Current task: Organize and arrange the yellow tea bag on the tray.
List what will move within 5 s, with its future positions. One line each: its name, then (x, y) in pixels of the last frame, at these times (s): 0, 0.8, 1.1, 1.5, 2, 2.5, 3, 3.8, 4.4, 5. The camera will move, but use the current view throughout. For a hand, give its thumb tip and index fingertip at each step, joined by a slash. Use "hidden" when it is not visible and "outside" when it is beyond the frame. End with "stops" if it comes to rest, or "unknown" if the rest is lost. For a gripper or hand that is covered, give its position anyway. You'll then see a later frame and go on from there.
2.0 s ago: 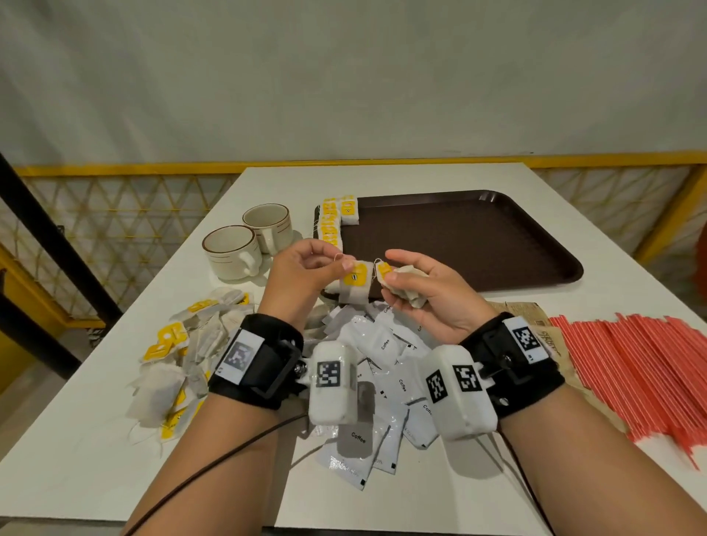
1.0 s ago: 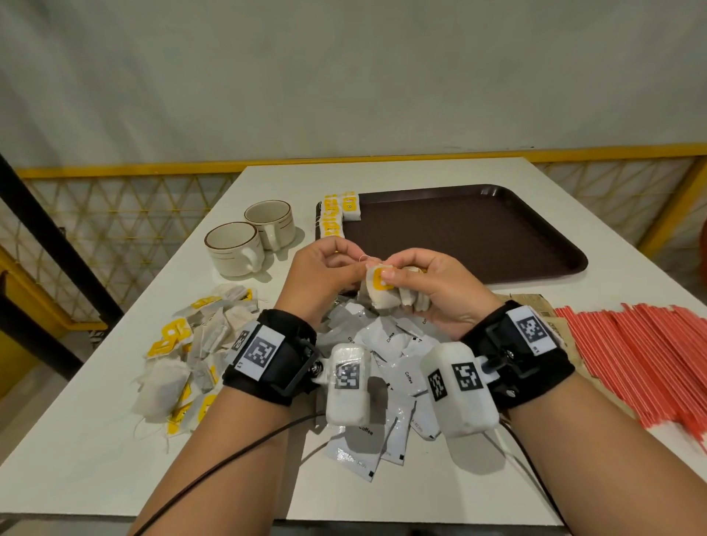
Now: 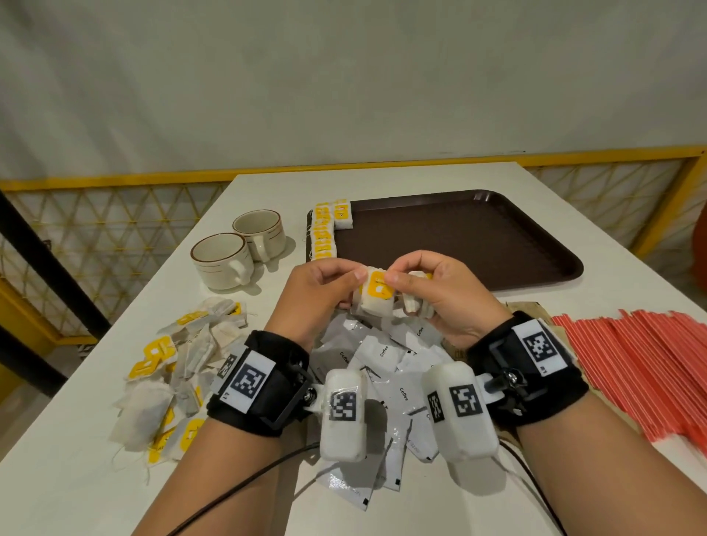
tea bag with yellow tag: (368, 293) (364, 290) (356, 286) (354, 288) (352, 285) (357, 278) (362, 286) (330, 239) (345, 208) (343, 205)
tea bag with yellow tag: (378, 292) (409, 295) (391, 296) (392, 304) (411, 323) (366, 300) (366, 299) (333, 247) hidden hidden
tea bag with yellow tag: (412, 300) (391, 287) (380, 285) (383, 317) (391, 313) (391, 313) (391, 313) (383, 269) (355, 215) (351, 222)
left hand: (362, 271)/(371, 270) (360, 278)/(361, 271) (352, 276)/(351, 269) (354, 278)/(348, 271) (348, 274)/(338, 265) (360, 284)/(347, 276) (364, 289)/(354, 267) (327, 237)/(328, 228) (338, 222)/(342, 214) (333, 213)/(340, 209)
right hand: (384, 278)/(390, 276) (405, 274)/(380, 259) (392, 295)/(385, 276) (381, 307)/(386, 281) (409, 321)/(401, 293) (374, 303)/(365, 257) (393, 285)/(393, 263) (382, 266)/(373, 252) (361, 212)/(354, 205) (354, 220)/(349, 212)

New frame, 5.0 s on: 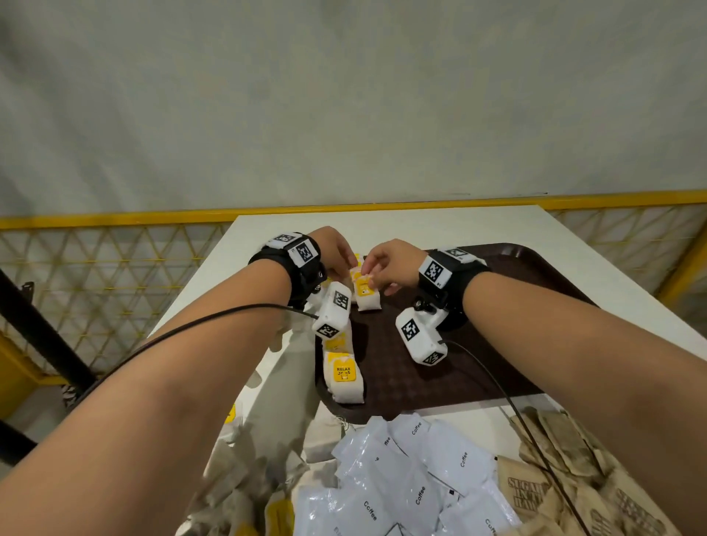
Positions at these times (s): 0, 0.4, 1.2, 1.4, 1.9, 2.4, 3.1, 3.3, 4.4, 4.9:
tea bag with yellow tag: (367, 291) (367, 299) (369, 305) (369, 305) (369, 309) (368, 307) (360, 301) stops
left hand: (346, 277)/(354, 273) (343, 276)/(345, 273) (351, 269)/(351, 269) (356, 260)/(346, 261) (352, 270)/(344, 271) (353, 281)/(344, 279) (360, 283)/(355, 284) (353, 285)/(354, 276) (333, 275)/(332, 274) (354, 288)/(344, 289)
right hand: (370, 286)/(364, 276) (368, 282)/(369, 273) (366, 289)/(361, 279) (366, 289)/(362, 278) (366, 297)/(367, 285) (371, 287)/(369, 284) (367, 303)/(370, 285) (366, 302)/(368, 286) (353, 318)/(365, 310) (360, 320)/(367, 312)

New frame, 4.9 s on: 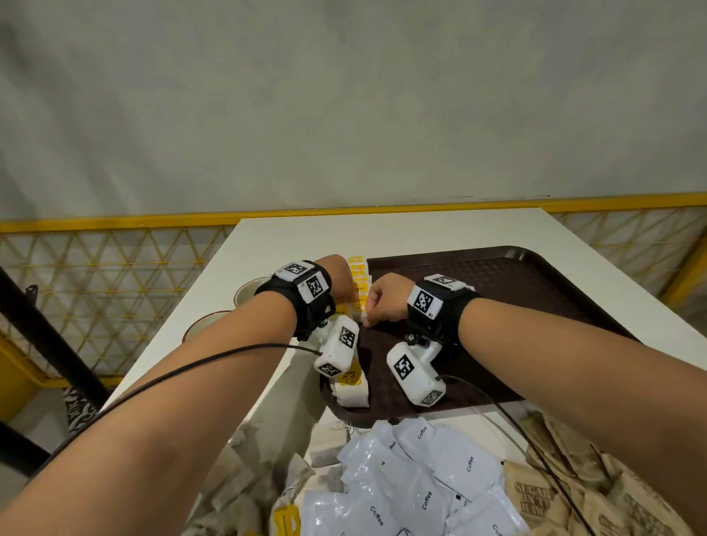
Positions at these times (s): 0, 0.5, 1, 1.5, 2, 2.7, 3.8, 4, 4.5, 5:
tea bag with yellow tag: hidden hidden hidden hidden hidden (279, 427) (265, 416) (265, 414) (281, 398) (366, 353)
tea bag with yellow tag: hidden hidden hidden hidden hidden hidden hidden (294, 460) (318, 399) (412, 367)
tea bag with yellow tag: hidden hidden hidden hidden hidden hidden hidden hidden (311, 441) (396, 427)
tea bag with yellow tag: hidden hidden hidden hidden hidden hidden hidden hidden (293, 430) (383, 391)
left hand: (358, 292)/(347, 292) (347, 280)/(346, 274) (338, 253)/(329, 277) (343, 256)/(336, 279) (284, 426)/(296, 425) (275, 415)/(268, 406) (256, 409)/(269, 395) (258, 406)/(269, 391) (264, 395)/(271, 377) (363, 348)/(360, 331)
right hand: (364, 324)/(371, 316) (367, 321)/(370, 317) (366, 292)/(366, 290) (355, 283)/(355, 280) (320, 421)/(308, 408) (301, 414)/(304, 418) (294, 508)/(267, 464) (292, 495)/(279, 463) (305, 423)/(297, 403) (393, 397)/(377, 359)

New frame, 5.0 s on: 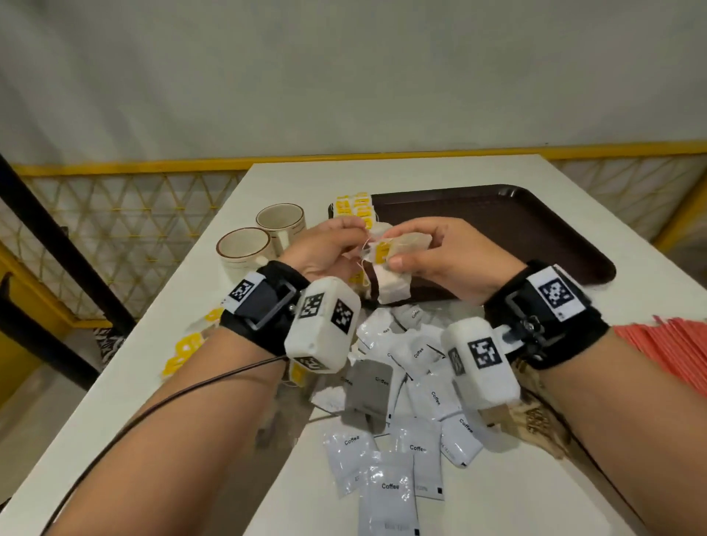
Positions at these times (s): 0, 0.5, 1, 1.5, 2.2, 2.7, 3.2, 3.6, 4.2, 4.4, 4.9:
tea bag with yellow tag: (370, 245) (398, 253) (372, 249) (363, 261) (370, 266) (379, 268) (370, 268) stops
tea bag with yellow tag: (407, 246) (442, 250) (440, 272) (417, 295) (405, 318) (390, 276) (375, 274) stops
tea bag with yellow tag: (392, 282) (418, 285) (431, 297) (425, 328) (433, 340) (433, 340) (437, 335) (462, 348) (409, 332) (413, 325) (414, 320)
tea bag with yellow tag: (383, 254) (419, 249) (409, 304) (407, 318) (407, 318) (407, 318) (407, 318) (407, 318) (404, 314) (403, 313) (407, 330)
left hand: (368, 243)/(366, 226) (390, 260)/(401, 242) (362, 242)/(362, 241) (359, 242)/(359, 245) (364, 261)/(354, 256) (378, 264)/(368, 255) (371, 265)/(361, 253) (368, 262)/(354, 250) stops
right hand: (391, 268)/(379, 242) (426, 261)/(405, 250) (427, 281)/(423, 265) (411, 281)/(406, 284) (419, 310)/(402, 308) (397, 266)/(387, 239) (418, 355)/(418, 309) (448, 331)/(440, 306) (417, 329)/(400, 308) (420, 328)/(414, 319) (413, 322)/(407, 322)

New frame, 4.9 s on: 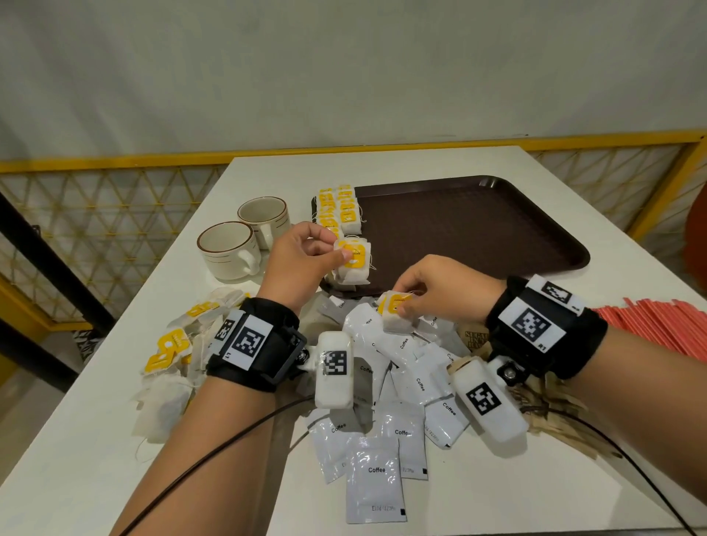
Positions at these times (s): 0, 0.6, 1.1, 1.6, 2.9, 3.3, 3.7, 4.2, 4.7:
tea bag with yellow tag: (350, 256) (357, 214) (355, 218) (353, 221) (354, 219) (355, 225) stops
tea bag with yellow tag: (355, 262) (361, 220) (358, 225) (355, 229) stops
tea bag with yellow tag: (397, 308) (409, 219) (363, 232) (358, 250) (358, 250) (358, 250) (358, 250) (360, 232) (356, 241)
tea bag with yellow tag: (391, 318) (401, 236) (364, 247) (377, 276) (377, 276) (377, 276) (380, 277) (379, 256) (368, 258)
left hand: (350, 253)/(336, 242) (354, 213)/(355, 205) (354, 221)/(359, 219) (341, 213)/(350, 212) (352, 214)/(335, 211) (343, 224)/(343, 221) (371, 227)/(353, 231) (355, 227)/(352, 223) (350, 222)/(350, 222)
right hand: (396, 310)/(391, 310) (407, 218)/(396, 214) (357, 231)/(355, 231) (366, 234)/(368, 222) (358, 239)/(367, 229) (367, 245)/(375, 239) (376, 273)/(379, 260) (384, 254)/(377, 240) (383, 248)/(374, 246)

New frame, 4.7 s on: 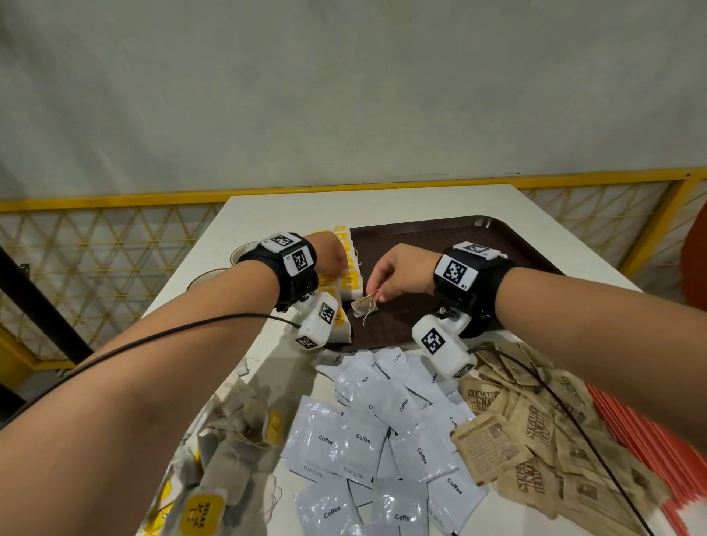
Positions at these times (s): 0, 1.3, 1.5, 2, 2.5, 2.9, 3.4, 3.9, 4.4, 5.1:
tea bag with yellow tag: (363, 306) (354, 299) (352, 299) stops
tea bag with yellow tag: hidden hidden hidden hidden hidden hidden (227, 366) (267, 345) (311, 322) (344, 328)
tea bag with yellow tag: hidden hidden hidden hidden hidden hidden (253, 417) (247, 410) (336, 340) (373, 365)
left hand: (345, 268)/(345, 267) (345, 269)/(337, 259) (342, 271)/(334, 263) (349, 286)/(344, 278) (333, 281)/(329, 272) (346, 293)/(340, 283) (227, 370)/(245, 353) (244, 382)/(245, 372) (297, 307)/(303, 299) (341, 326)/(343, 324)
right hand: (379, 296)/(369, 294) (357, 308)/(365, 296) (356, 306)/(360, 297) (352, 305)/(361, 297) (374, 290)/(371, 283) (364, 292)/(358, 284) (286, 412)/(255, 381) (257, 416)/(243, 398) (329, 330)/(332, 315) (365, 321)/(364, 330)

